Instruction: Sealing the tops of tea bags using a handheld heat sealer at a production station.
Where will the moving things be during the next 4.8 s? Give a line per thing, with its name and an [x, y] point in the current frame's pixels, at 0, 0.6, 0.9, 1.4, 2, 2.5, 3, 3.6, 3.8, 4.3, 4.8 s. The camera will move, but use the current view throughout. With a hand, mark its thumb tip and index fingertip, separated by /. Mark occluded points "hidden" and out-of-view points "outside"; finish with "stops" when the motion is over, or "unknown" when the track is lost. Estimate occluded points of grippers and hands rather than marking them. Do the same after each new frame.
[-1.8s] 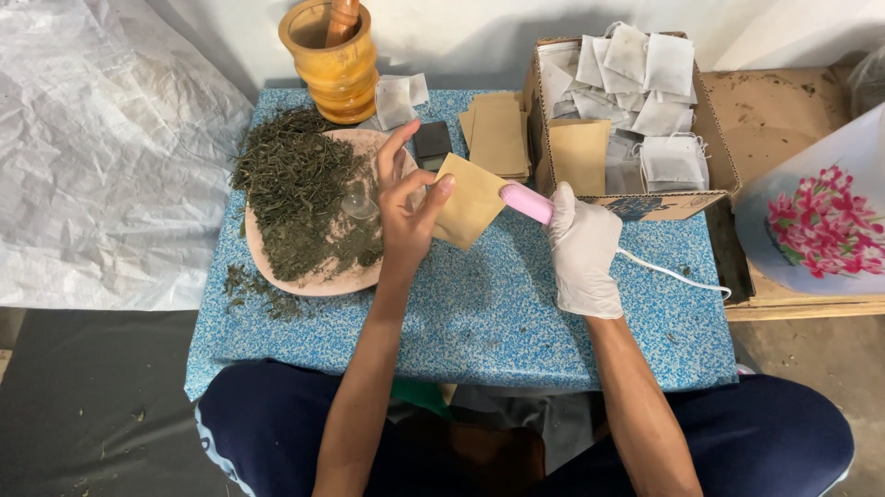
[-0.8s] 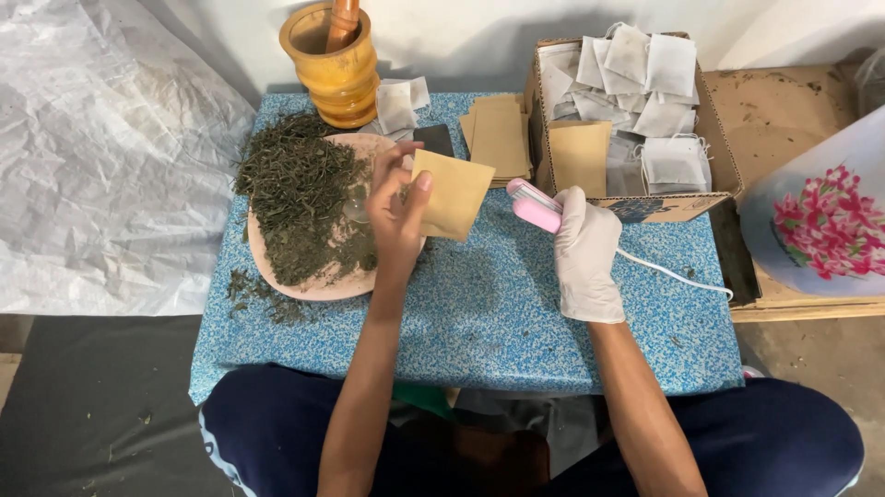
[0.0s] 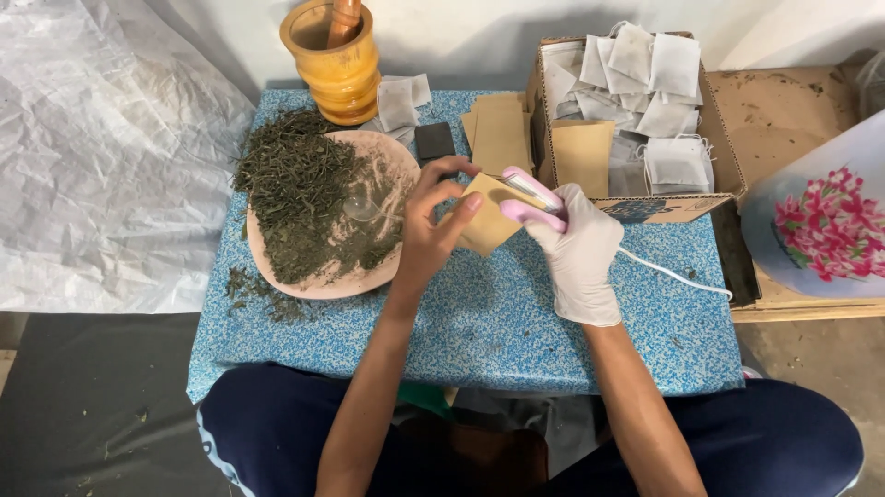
brown paper pouch: [489, 214] [502, 226] [501, 226] [501, 227] [489, 254] [489, 251] [491, 251] [487, 252] [487, 251] [495, 240] [499, 236]
pink handheld heat sealer: [534, 202] [532, 205] [530, 205] [527, 209] [504, 227] [505, 224] [504, 224] [503, 225] [501, 224] [518, 213] [523, 210]
left hand: [480, 197]/[477, 211] [499, 206]/[499, 214] [500, 205]/[503, 212] [493, 205]/[500, 209] [509, 221]/[489, 232] [506, 209]/[484, 233] [506, 212]/[486, 233] [505, 215]/[484, 233] [506, 218]/[483, 232] [512, 223]/[497, 221] [502, 214]/[500, 221]
right hand: [514, 214]/[549, 211] [513, 222]/[550, 213] [511, 221]/[548, 215] [508, 222]/[545, 220] [513, 218]/[529, 237] [519, 208]/[530, 234] [515, 214]/[531, 238] [515, 216]/[531, 236] [515, 216]/[532, 236] [539, 206]/[540, 211] [542, 205]/[546, 211]

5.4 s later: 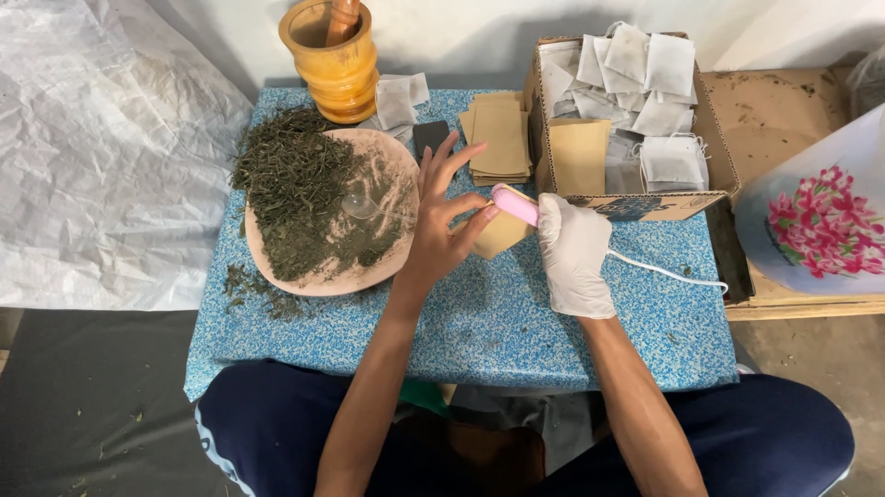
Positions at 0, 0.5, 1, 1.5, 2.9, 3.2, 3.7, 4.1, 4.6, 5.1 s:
brown paper pouch: [498, 226] [498, 225] [497, 222] [499, 221] [495, 217] [492, 216] [489, 213] [486, 211] [481, 209] [478, 207]
left hand: [501, 205]/[492, 218] [501, 206]/[492, 219] [498, 204]/[492, 220] [497, 202]/[491, 217] [488, 198]/[488, 212] [485, 196]/[485, 210] [480, 195]/[480, 208] [475, 192]/[474, 207] [467, 189]/[467, 206] [461, 185]/[463, 203]
right hand: [541, 199]/[542, 210] [542, 199]/[544, 208] [547, 202]/[544, 209] [547, 202]/[545, 209] [551, 202]/[547, 217] [555, 199]/[547, 216] stops

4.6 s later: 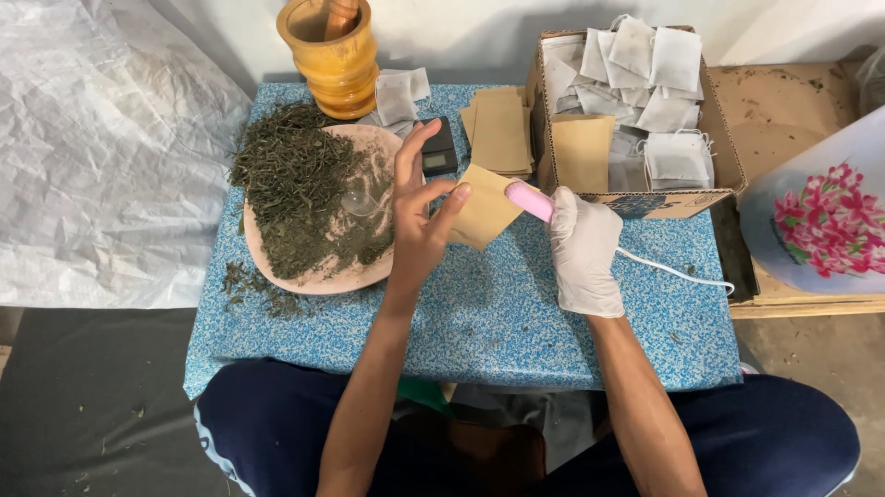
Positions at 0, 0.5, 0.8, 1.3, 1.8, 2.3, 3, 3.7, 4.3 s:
brown paper pouch: [483, 207] [479, 206] [478, 206] [472, 204] [437, 184] [466, 199] [463, 198] [457, 198] [481, 213]
left hand: [468, 187]/[468, 204] [462, 183]/[464, 202] [459, 179]/[461, 199] [452, 176]/[457, 196] [412, 167]/[422, 178] [445, 180]/[451, 193] [445, 177]/[450, 191] [439, 175]/[443, 195] [469, 191]/[471, 205]
right hand: [561, 196]/[552, 220] [561, 198]/[552, 221] [563, 198]/[553, 224] [564, 195]/[553, 226] [554, 196]/[549, 215] [497, 243]/[524, 198] [509, 211]/[553, 163] [518, 207]/[552, 183] [506, 220]/[537, 209]

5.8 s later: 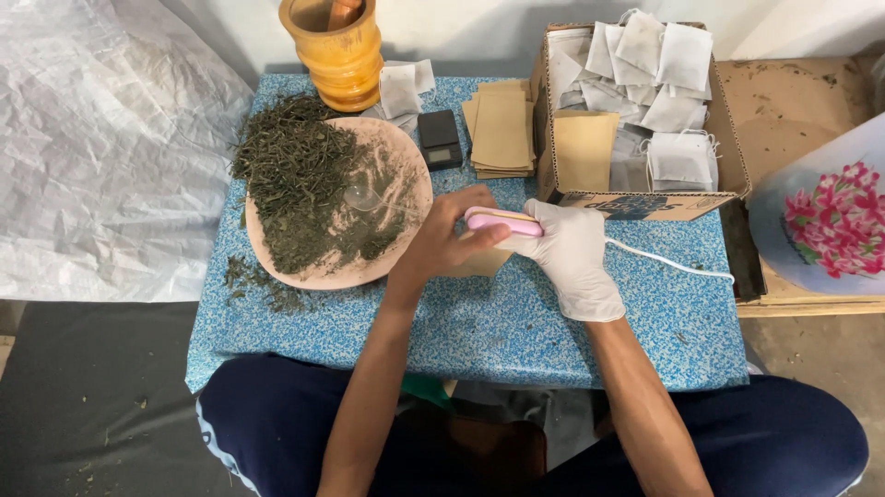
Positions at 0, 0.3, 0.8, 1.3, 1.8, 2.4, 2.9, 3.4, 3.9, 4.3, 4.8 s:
brown paper pouch: [483, 250] [483, 252] [485, 248] [495, 234] [500, 227] [499, 222] [497, 220] [495, 218] [494, 217] [491, 215] [487, 212]
pink handheld heat sealer: [505, 222] [506, 220] [501, 217] [519, 205] [522, 203] [523, 202] [525, 201] stops
left hand: [509, 232]/[498, 232] [510, 214]/[486, 233] [510, 207]/[490, 229] [505, 214]/[493, 225] [504, 208]/[485, 217] [499, 202]/[481, 216] [496, 201]/[476, 217] [494, 199]/[476, 216] [489, 194]/[473, 212] [485, 194]/[469, 212] [480, 190]/[464, 208]
right hand: [491, 239]/[529, 231] [494, 238]/[530, 229] [508, 215]/[534, 228] [544, 203]/[549, 224] [550, 199]/[550, 210] [550, 197]/[550, 203] [553, 197]/[550, 198] [552, 197]/[551, 203] stops

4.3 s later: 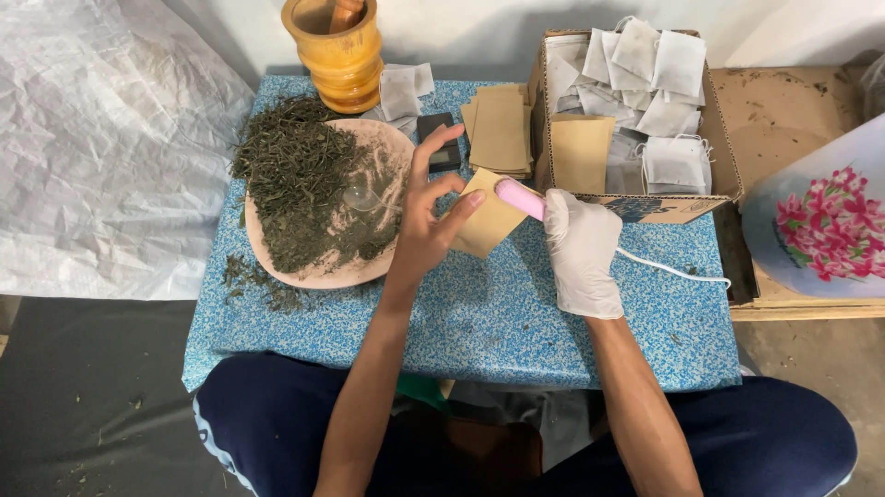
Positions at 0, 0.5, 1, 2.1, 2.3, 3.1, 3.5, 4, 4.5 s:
brown paper pouch: [488, 214] [484, 211] [480, 207] [473, 208] [470, 208] [468, 205] [459, 198] [486, 213] [491, 215]
left hand: [483, 193]/[467, 211] [478, 190]/[462, 208] [471, 187]/[461, 205] [463, 183]/[450, 201] [460, 180]/[447, 200] [450, 177]/[446, 197] [440, 175]/[440, 197] [482, 194]/[473, 211] [487, 197]/[480, 209]
right hand: [547, 196]/[548, 202] [548, 195]/[551, 206] [549, 196]/[552, 209] [556, 197]/[556, 224] [557, 197]/[556, 224] [565, 194]/[557, 223] [565, 194]/[549, 227] [540, 205]/[547, 211] [518, 213]/[542, 165]

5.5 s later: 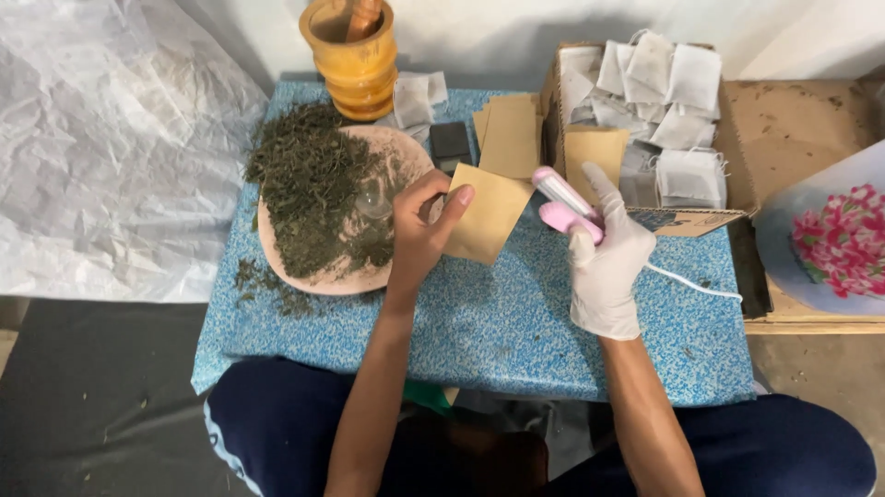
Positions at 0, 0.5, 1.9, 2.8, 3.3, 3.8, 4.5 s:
brown paper pouch: [485, 214] [504, 231] [518, 222] [506, 256] [504, 256] [504, 256] [519, 239]
pink handheld heat sealer: [568, 207] [528, 213] [537, 210] [523, 227] [520, 228] [511, 228] [534, 216]
left hand: [469, 188]/[462, 212] [489, 198]/[494, 217] [498, 200]/[515, 213] [527, 229]/[513, 237] [523, 224]/[513, 238] [524, 218]/[518, 233] [526, 229]/[510, 234]
right hand: [568, 217]/[589, 174] [506, 231]/[543, 212] [515, 225]/[557, 219] [508, 242]/[543, 229] [507, 245]/[536, 232] [521, 225]/[542, 234] [557, 211]/[558, 218]

